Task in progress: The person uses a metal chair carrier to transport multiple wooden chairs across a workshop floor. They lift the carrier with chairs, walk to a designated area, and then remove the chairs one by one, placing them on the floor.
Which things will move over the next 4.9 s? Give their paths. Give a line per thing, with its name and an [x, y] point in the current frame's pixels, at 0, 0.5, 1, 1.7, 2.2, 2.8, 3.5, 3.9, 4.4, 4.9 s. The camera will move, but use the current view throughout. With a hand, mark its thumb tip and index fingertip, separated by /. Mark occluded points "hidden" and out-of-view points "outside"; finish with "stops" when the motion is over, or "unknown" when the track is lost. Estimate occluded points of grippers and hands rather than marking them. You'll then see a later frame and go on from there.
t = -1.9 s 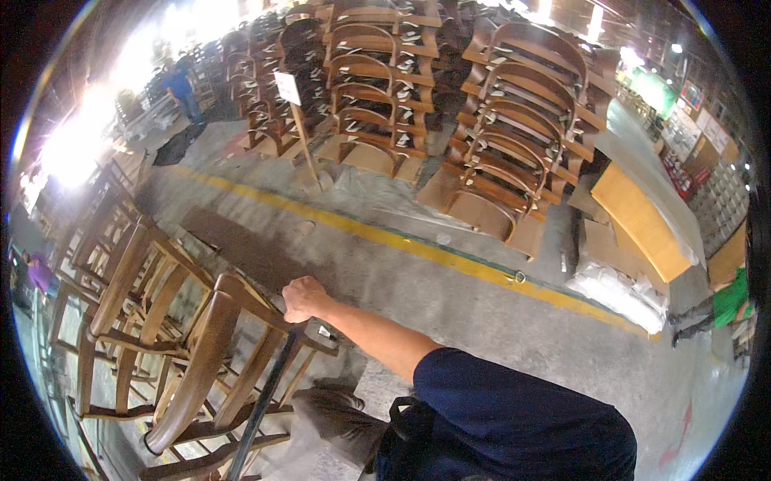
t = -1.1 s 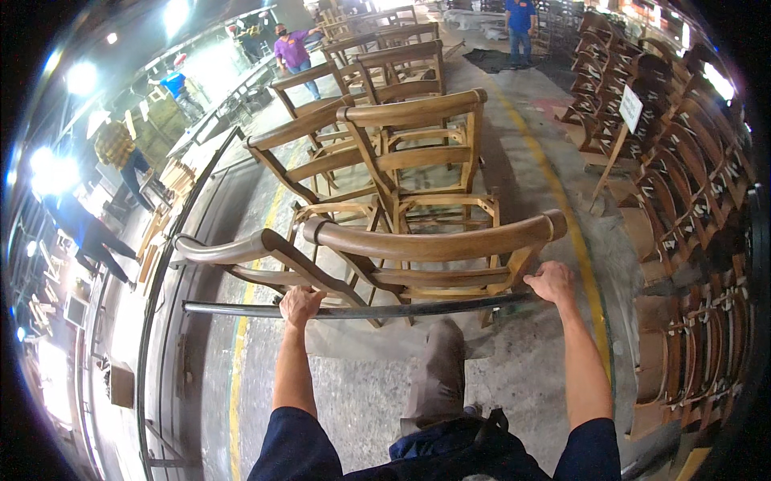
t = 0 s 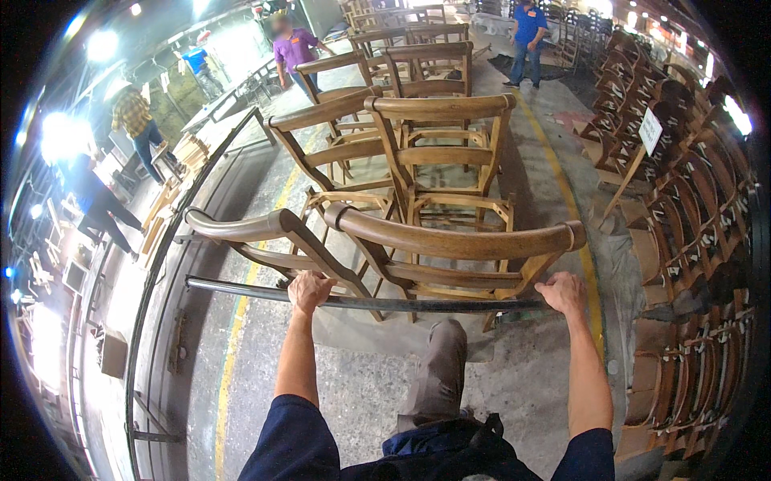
metal cart loaded with wooden chairs: [388, 289] [400, 288] [397, 289] [370, 290] [386, 291] [400, 294] [409, 288] [397, 284] [409, 268] [405, 251]
left hand: [334, 281]/[325, 283] [333, 280]/[323, 279] [332, 280]/[322, 281] [333, 283]/[326, 285] [331, 284]/[321, 286] [330, 288]/[320, 296] [343, 282]/[325, 293] [366, 287]/[347, 293] [366, 267]/[363, 281] [366, 247]/[363, 260]
right hand: [539, 285]/[550, 287] [539, 284]/[550, 284] [539, 285]/[550, 286] [546, 286]/[557, 287] [545, 285]/[557, 287] [552, 282]/[557, 290] [564, 268]/[569, 278] [574, 254]/[580, 261] [594, 238]/[602, 239] [599, 215]/[606, 217]

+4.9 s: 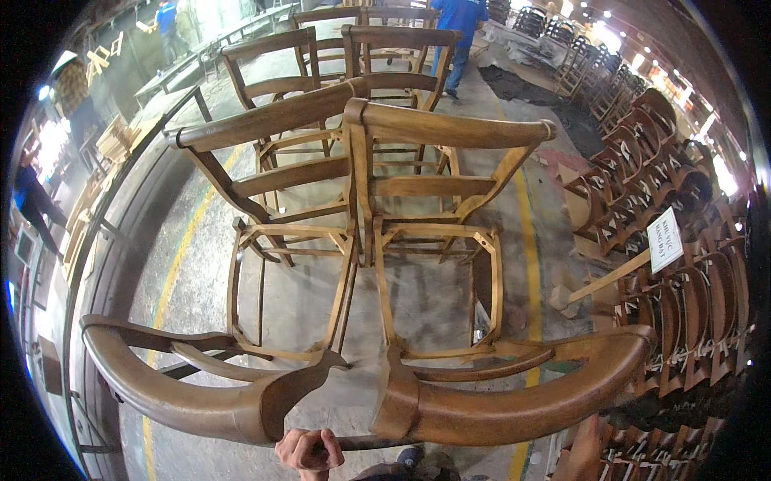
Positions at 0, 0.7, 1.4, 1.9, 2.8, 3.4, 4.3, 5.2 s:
metal cart loaded with wooden chairs: [367, 397] [377, 238] [379, 117] [360, 85] [354, 42] [337, 24] stops
left hand: [324, 429]/[321, 438] [314, 234]/[309, 246] [344, 105]/[335, 112] [345, 72]/[339, 77] [328, 38]/[323, 41] [320, 25]/[316, 27] [320, 18]/[317, 21] [328, 19]/[325, 21]
right hand: [591, 346]/[597, 345] [549, 212]/[555, 221] [500, 116]/[509, 124] [466, 78]/[474, 84] [417, 44]/[423, 48] [390, 26]/[395, 29] [375, 23]/[378, 25] [370, 22]/[373, 24]

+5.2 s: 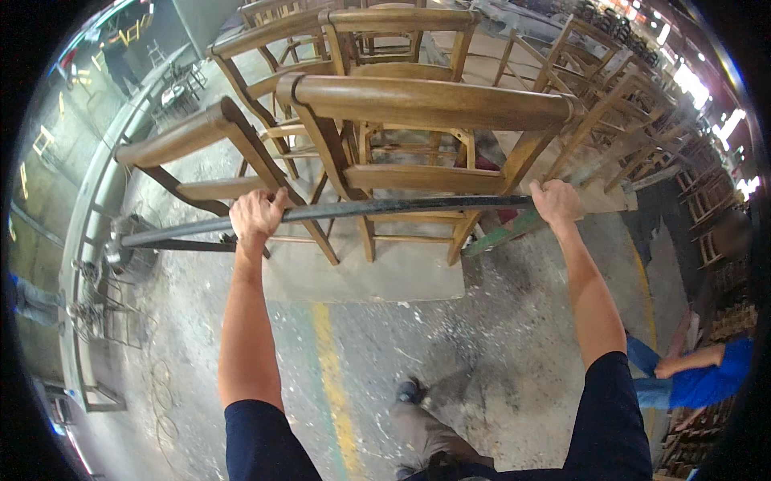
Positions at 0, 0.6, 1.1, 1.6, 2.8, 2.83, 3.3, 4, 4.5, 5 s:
metal cart loaded with wooden chairs: [343, 204] [346, 99] [339, 59] [354, 24] outside outside outside outside outside outside
left hand: [285, 190]/[271, 202] [316, 88]/[305, 96] [313, 55]/[306, 60] [320, 24]/[314, 29] outside outside outside outside outside outside
right hand: [533, 184]/[546, 197] [480, 86]/[490, 93] [441, 45]/[451, 51] [426, 15]/[433, 21] outside outside outside outside outside outside

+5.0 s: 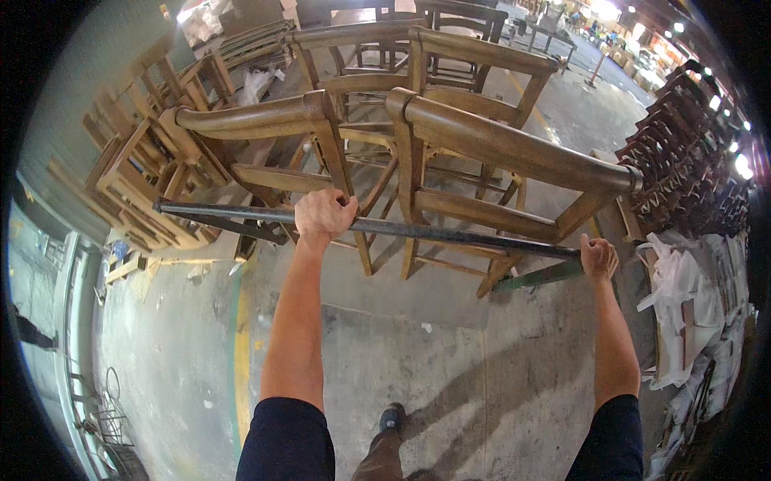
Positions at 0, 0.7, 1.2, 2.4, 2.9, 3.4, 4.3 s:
metal cart loaded with wooden chairs: [392, 225] [423, 56] [426, 28] outside outside outside outside
left hand: [358, 198]/[343, 204] [392, 45]/[382, 51] [405, 17]/[398, 21] outside outside outside outside
right hand: [586, 232]/[591, 245] [534, 70]/[544, 81] [518, 39]/[526, 47] outside/[498, 2] outside outside outside

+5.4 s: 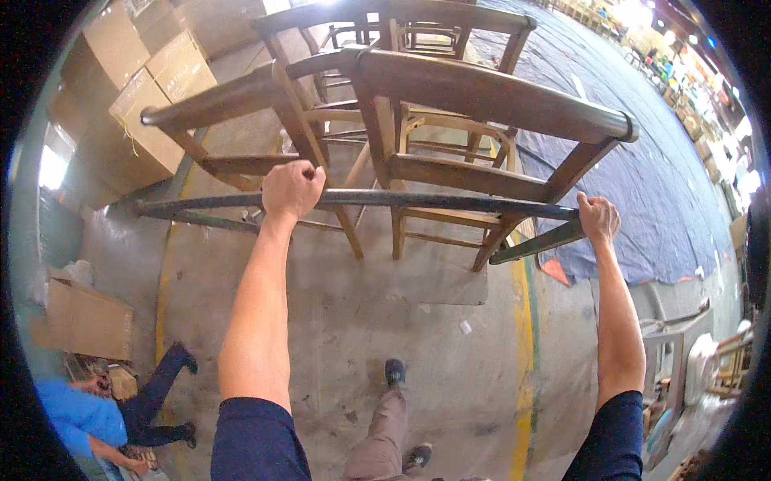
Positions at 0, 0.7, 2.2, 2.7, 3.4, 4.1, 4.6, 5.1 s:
metal cart loaded with wooden chairs: [376, 196] [404, 81] outside outside outside outside outside outside
left hand: [322, 161]/[312, 171] [389, 58]/[381, 65] outside outside outside outside outside outside
right hand: [580, 190]/[586, 200] [546, 79]/[559, 92] outside outside outside outside outside outside

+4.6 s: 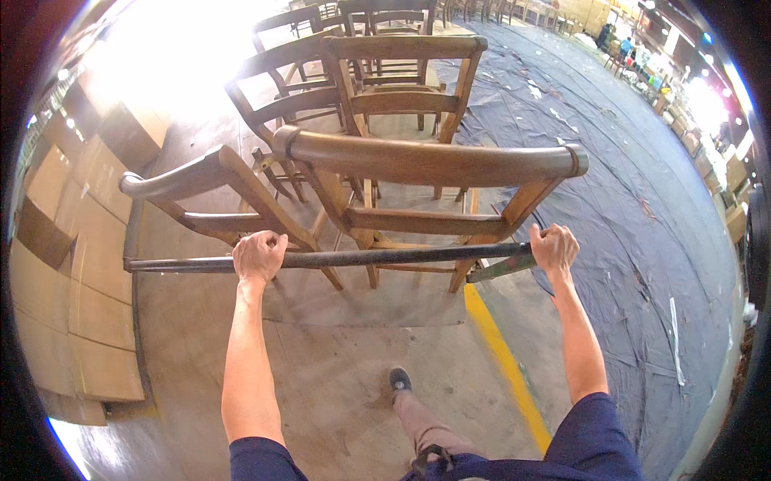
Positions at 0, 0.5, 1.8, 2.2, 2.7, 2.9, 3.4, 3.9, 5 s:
metal cart loaded with wooden chairs: [349, 255] [310, 229] [212, 197] [209, 199] [212, 204] [208, 209] [189, 220] [143, 274] [116, 263]
left hand: [284, 239]/[277, 244] [261, 213]/[258, 217] [202, 189]/[201, 194] [195, 189]/[194, 194] [195, 192]/[195, 195] [191, 194]/[192, 197] [170, 198]/[171, 197] [125, 257]/[129, 255] [106, 250]/[109, 249]
right hand: [535, 228]/[545, 238] [494, 210]/[503, 223] [346, 178]/[356, 193] [325, 181]/[337, 180] [318, 196]/[331, 215] [306, 204]/[320, 224] [259, 231]/[275, 249] [206, 332]/[221, 347] [150, 342]/[163, 356]

